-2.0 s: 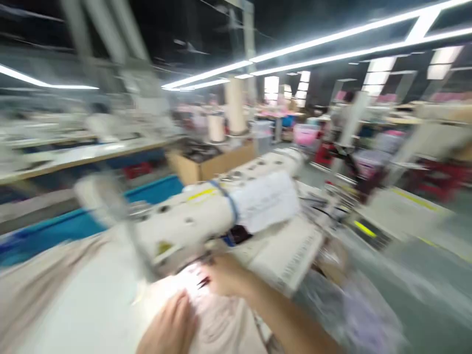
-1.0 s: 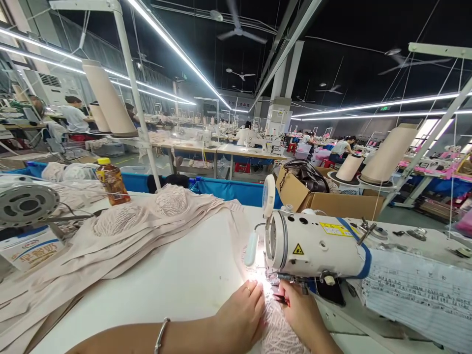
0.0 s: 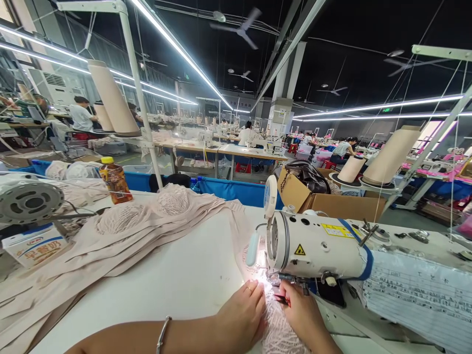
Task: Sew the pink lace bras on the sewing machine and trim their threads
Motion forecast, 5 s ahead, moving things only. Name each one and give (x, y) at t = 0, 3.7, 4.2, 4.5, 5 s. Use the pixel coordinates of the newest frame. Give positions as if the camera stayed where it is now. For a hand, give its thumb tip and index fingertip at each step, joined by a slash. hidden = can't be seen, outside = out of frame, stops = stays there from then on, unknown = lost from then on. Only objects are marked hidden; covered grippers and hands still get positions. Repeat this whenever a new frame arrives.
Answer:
pink lace bra: (276, 323) (282, 315) (298, 335) (310, 344) (279, 313)
red and black thread snips: (280, 299) hidden (328, 323) (341, 334) (307, 308)

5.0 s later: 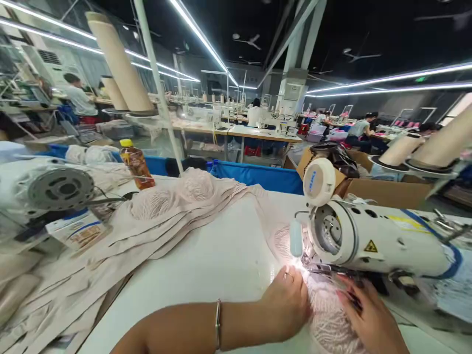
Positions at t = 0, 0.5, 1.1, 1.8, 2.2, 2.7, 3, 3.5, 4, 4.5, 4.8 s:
pink lace bra: (321, 300) (327, 309) (327, 314) (321, 312) (321, 308) (318, 310) (314, 309) (303, 303) (295, 310) (288, 308) (280, 294)
red and black thread snips: (353, 298) (336, 281) (336, 294) (331, 300) (331, 302) (329, 300) (329, 300) (327, 301) (332, 303) (337, 309) (336, 308)
left hand: (315, 307)/(303, 282) (315, 308)/(304, 289) (312, 305)/(310, 282) (304, 298)/(308, 279) (304, 295)/(307, 275) (300, 287)/(307, 275) (295, 280)/(305, 273) (289, 267)/(303, 269) (309, 298)/(303, 305) (312, 297)/(304, 298) (306, 283)/(301, 285)
right hand: (345, 292)/(342, 283) (324, 278)/(326, 278) (336, 293)/(318, 277) (342, 303)/(311, 277) (341, 300)/(312, 277) (340, 301)/(313, 279) (337, 299)/(312, 277) (334, 297)/(312, 279) (338, 299)/(316, 285) (342, 299)/(319, 294) (334, 296)/(315, 289)

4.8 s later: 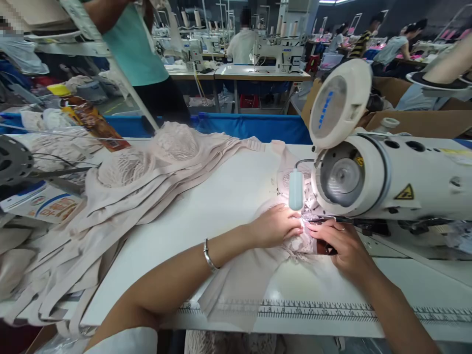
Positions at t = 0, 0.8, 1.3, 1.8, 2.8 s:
pink lace bra: (274, 241) (273, 218) (271, 217) (271, 214) (272, 209)
left hand: (301, 230)/(296, 231) (300, 232)/(293, 239) (294, 230)/(297, 237) (296, 230)/(299, 234) (291, 231)/(305, 234)

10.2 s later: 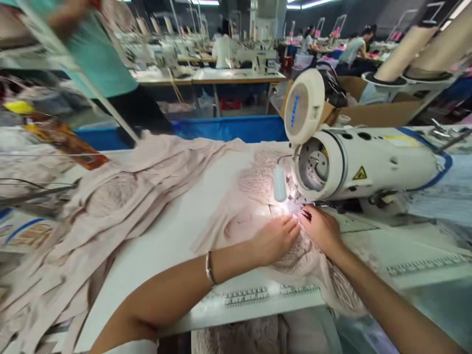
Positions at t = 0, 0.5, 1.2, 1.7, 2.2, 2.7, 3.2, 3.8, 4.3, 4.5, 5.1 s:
pink lace bra: (310, 261) (313, 266) (310, 261) (311, 262) (311, 263) (307, 256) (305, 257) (314, 249) (313, 246) (313, 246) (311, 238)
red and black thread snips: (306, 214) (307, 223) (301, 228) (300, 228) (304, 221) (299, 223) (316, 250) (311, 234) (309, 231) (308, 231) (311, 227)
left hand: (296, 235)/(299, 232) (299, 241)/(293, 223) (297, 241)/(293, 225) (299, 240)/(293, 216) (294, 241)/(297, 228) (282, 227)/(286, 234) (292, 238)/(287, 236) (300, 241)/(291, 238) (299, 241)/(289, 230) (299, 242)/(284, 229) (301, 244)/(289, 223)
right hand: (301, 213)/(301, 216) (301, 219)/(304, 224) (302, 222)/(294, 216) (307, 225)/(293, 213) (305, 221)/(299, 217) (305, 221)/(294, 217) (316, 243)/(315, 247) (321, 235)/(296, 215) (317, 230)/(295, 214) (318, 230)/(293, 215) (319, 225)/(294, 215)

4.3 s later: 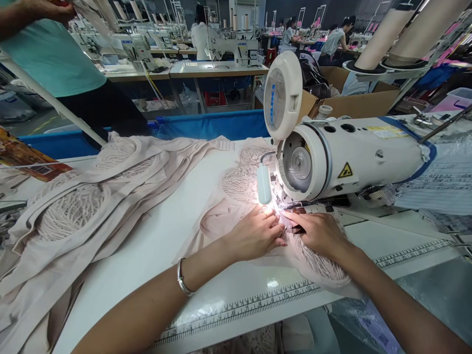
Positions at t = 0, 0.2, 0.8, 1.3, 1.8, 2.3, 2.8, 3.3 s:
pink lace bra: (240, 181) (240, 181) (240, 181) (240, 181) (240, 181) (240, 181) (210, 176) (175, 170)
pink lace bra: (301, 250) (300, 249) (298, 241) (299, 240) (297, 239) (293, 231) stops
red and black thread snips: (298, 229) (298, 229) (300, 224) (315, 239) (307, 230) (302, 222) (293, 277) (224, 208)
left hand: (288, 242)/(278, 230) (288, 244)/(272, 230) (289, 246)/(278, 223) (291, 245)/(278, 226) (289, 240)/(280, 222) (281, 225)/(273, 219) unknown
right hand: (306, 227)/(284, 213) (306, 227)/(282, 213) (307, 222)/(282, 214) (320, 228)/(297, 224) (314, 224)/(287, 220) (306, 219)/(287, 214) (283, 261)/(271, 255) (224, 186)/(224, 199)

